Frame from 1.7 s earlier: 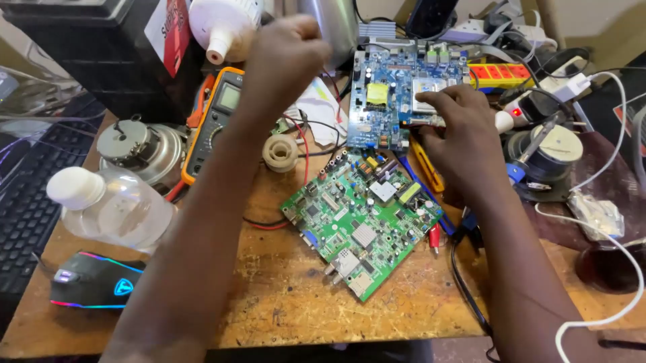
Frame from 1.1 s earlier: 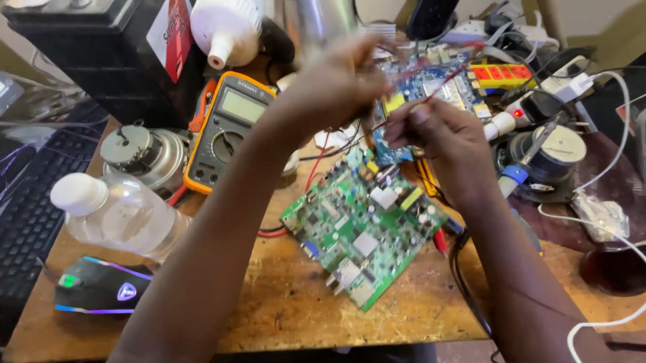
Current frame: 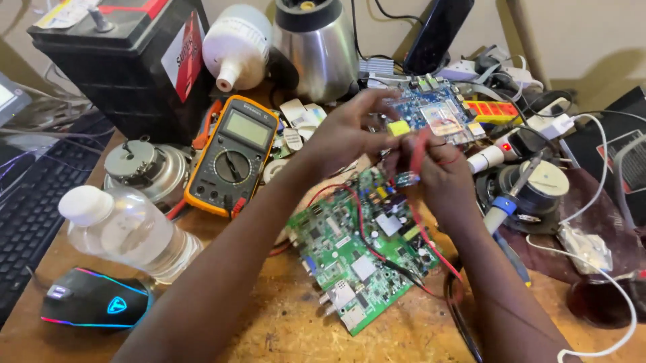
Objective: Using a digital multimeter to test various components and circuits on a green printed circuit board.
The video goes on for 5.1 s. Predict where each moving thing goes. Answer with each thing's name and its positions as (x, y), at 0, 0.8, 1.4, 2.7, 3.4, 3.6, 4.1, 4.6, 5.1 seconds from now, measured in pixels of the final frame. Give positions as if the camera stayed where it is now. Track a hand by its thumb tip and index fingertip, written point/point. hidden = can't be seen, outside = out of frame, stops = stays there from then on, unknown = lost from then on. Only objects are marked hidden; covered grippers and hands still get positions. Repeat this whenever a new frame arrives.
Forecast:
red multimeter probe with lead: (417, 153) (443, 152) (387, 159) (366, 182) (359, 190) (358, 189) (354, 189) (362, 169) (263, 146)
black multimeter probe with lead: (382, 126) (344, 158) (365, 169) (328, 178) (327, 184) (328, 184) (332, 185) (312, 176) (268, 180)
left hand: (401, 145)/(400, 94) (343, 162)/(341, 146) (373, 163)/(389, 149) (339, 189)/(341, 181) (338, 191)/(342, 193) (338, 192)/(342, 192) (339, 187)/(337, 192) (295, 184)/(297, 187) (279, 216)/(283, 207)
right hand: (406, 142)/(394, 152) (427, 145)/(415, 136) (368, 173)/(368, 148) (362, 190)/(357, 177) (354, 195)/(348, 184) (354, 198)/(349, 186) (351, 194)/(348, 182) (362, 177)/(356, 168) (258, 158)/(258, 144)

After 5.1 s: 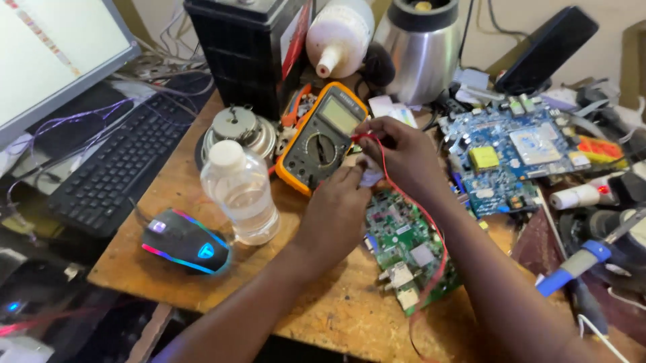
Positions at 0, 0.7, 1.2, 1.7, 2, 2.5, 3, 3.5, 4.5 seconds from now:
red multimeter probe with lead: (363, 136) (356, 141) (354, 142) (366, 131) (441, 153) (458, 170) (445, 185) (440, 188) (436, 193)
black multimeter probe with lead: (355, 169) (340, 155) (338, 159) (342, 162) (378, 182) (411, 162) (414, 181) stops
left hand: (358, 206)/(363, 198) (342, 198)/(348, 184) (335, 196)/(346, 191) (339, 195)/(350, 188) (375, 184)/(385, 169) (423, 176)/(432, 168) (415, 191)/(427, 187) stops
right hand: (357, 147)/(358, 133) (351, 146)/(349, 136) (352, 148)/(348, 139) (365, 136)/(362, 125) (445, 155)/(441, 146) (456, 176)/(456, 162) (439, 191)/(435, 180) (434, 193)/(433, 185) (432, 199)/(433, 187)

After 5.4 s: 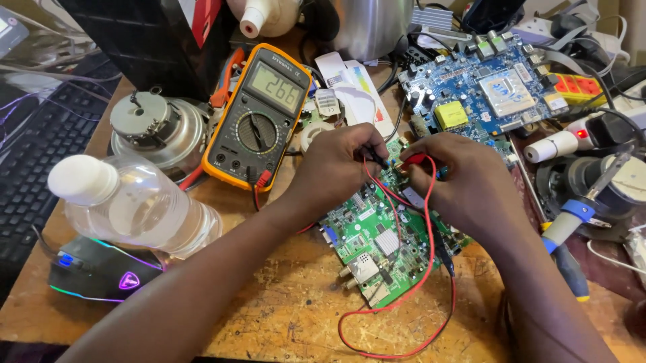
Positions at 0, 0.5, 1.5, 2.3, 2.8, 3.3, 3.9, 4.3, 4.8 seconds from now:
red multimeter probe with lead: (415, 159) (415, 162) (403, 177) (414, 174) (406, 177) (404, 181) stops
left hand: (378, 172)/(384, 159) (380, 170)/(393, 161) (382, 166)/(391, 161) (377, 170)/(390, 167) (371, 175)/(387, 174) (370, 178)/(385, 175) (369, 177)/(383, 175) (377, 173)/(387, 169) (380, 176)/(389, 171)
right hand: (406, 166)/(408, 152) (419, 177)/(406, 164) (396, 192)/(395, 178) (414, 185)/(403, 177) (403, 188)/(402, 179) (406, 192)/(403, 179) (403, 195)/(411, 184) (407, 192)/(409, 185) (398, 196)/(407, 188)

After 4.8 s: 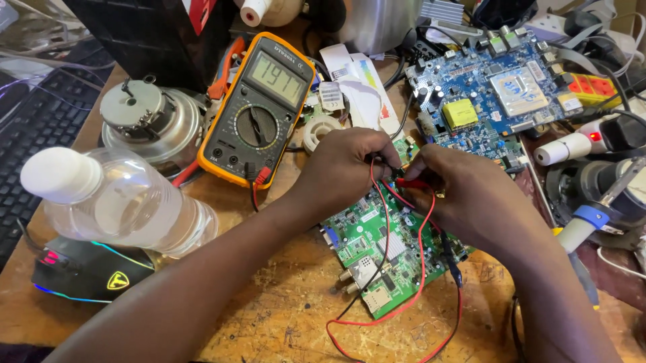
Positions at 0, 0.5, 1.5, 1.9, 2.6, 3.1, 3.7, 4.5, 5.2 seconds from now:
green printed circuit board: (388, 230) (388, 230) (388, 230) (388, 230) (390, 230) (413, 224) (427, 217) (469, 177) (551, 76)
red multimeter probe with lead: (412, 184) (414, 184) (467, 169) (453, 169) (441, 177) (481, 140) (493, 139) (591, 112) outside
black multimeter probe with lead: (384, 163) (383, 163) (369, 141) (379, 158) (376, 163) (356, 129) (357, 129) (362, 130) (402, 242)
left hand: (385, 174)/(395, 170) (382, 172)/(393, 170) (360, 145)/(372, 153) (389, 167)/(378, 145) (385, 168)/(371, 153) (377, 135)/(375, 137) (368, 137)/(377, 134) (346, 133)/(338, 143) (388, 255)/(401, 253)
right hand: (403, 195)/(413, 187) (406, 196)/(408, 187) (463, 157)/(449, 146) (443, 156)/(431, 144) (406, 177)/(426, 150) (434, 155)/(446, 129) (461, 151)/(467, 129) (552, 121)/(570, 91) (631, 97)/outside

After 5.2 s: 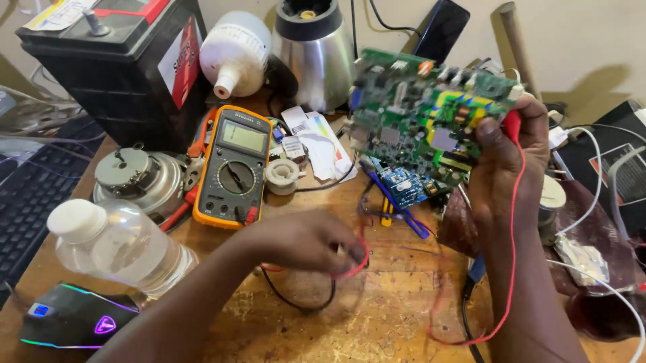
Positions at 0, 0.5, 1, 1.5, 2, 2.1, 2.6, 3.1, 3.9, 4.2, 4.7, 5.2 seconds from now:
green printed circuit board: (429, 116) (341, 169) (352, 177) (389, 160) (382, 163) (378, 168) (349, 184) stops
red multimeter probe with lead: (512, 123) (404, 196) (437, 156) (465, 154) (462, 163) (450, 165) (447, 168) (384, 177) (366, 184) stops
black multimeter probe with lead: (353, 254) (290, 184) (298, 177) (301, 162) (352, 263) (349, 239) (328, 181) (327, 182) (334, 189) stops
left hand: (342, 266)/(355, 265) (305, 162)/(304, 166) (322, 188)/(320, 162) (311, 164)/(319, 148) (356, 272)/(363, 272) (358, 245)/(362, 240) (314, 199)/(341, 190) (341, 192)/(344, 177) (331, 187)/(343, 184) (331, 186)/(343, 186) (330, 187)/(344, 186) (332, 192)/(346, 190)
right hand: (480, 125)/(513, 110) (386, 215)/(388, 207) (410, 144)/(402, 148) (443, 127)/(440, 140) (432, 136)/(430, 144) (426, 144)/(422, 146) (425, 141)/(411, 129) (374, 183)/(376, 173) (366, 185)/(367, 177) (365, 188)/(367, 177) (369, 184)/(372, 173) (364, 186)/(367, 174)

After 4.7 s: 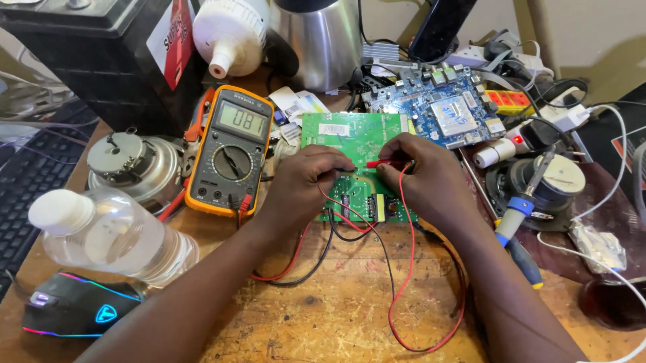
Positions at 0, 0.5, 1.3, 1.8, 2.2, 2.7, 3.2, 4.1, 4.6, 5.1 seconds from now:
red multimeter probe with lead: (380, 163) (375, 165) (380, 160) (381, 155) (375, 163) (365, 168) (361, 168) (364, 165) (368, 171) (362, 173)
black multimeter probe with lead: (341, 171) (343, 175) (340, 168) (322, 163) (324, 166) stops
left hand: (338, 170)/(352, 170) (339, 176)/(355, 174) (335, 170)/(351, 165) (321, 161)/(336, 158) (325, 166)/(336, 165) (325, 170)/(335, 170) (325, 173)/(338, 169) (323, 169)/(338, 166) (325, 169)/(335, 169) (326, 173)/(336, 173)
right hand: (379, 168)/(382, 156) (374, 169)/(378, 157) (380, 166)/(382, 153) (381, 155)/(376, 146) (380, 160)/(371, 150) (368, 169)/(364, 156) (367, 170)/(362, 157) (368, 165)/(362, 153) (371, 171)/(367, 162) (365, 176)/(361, 164)

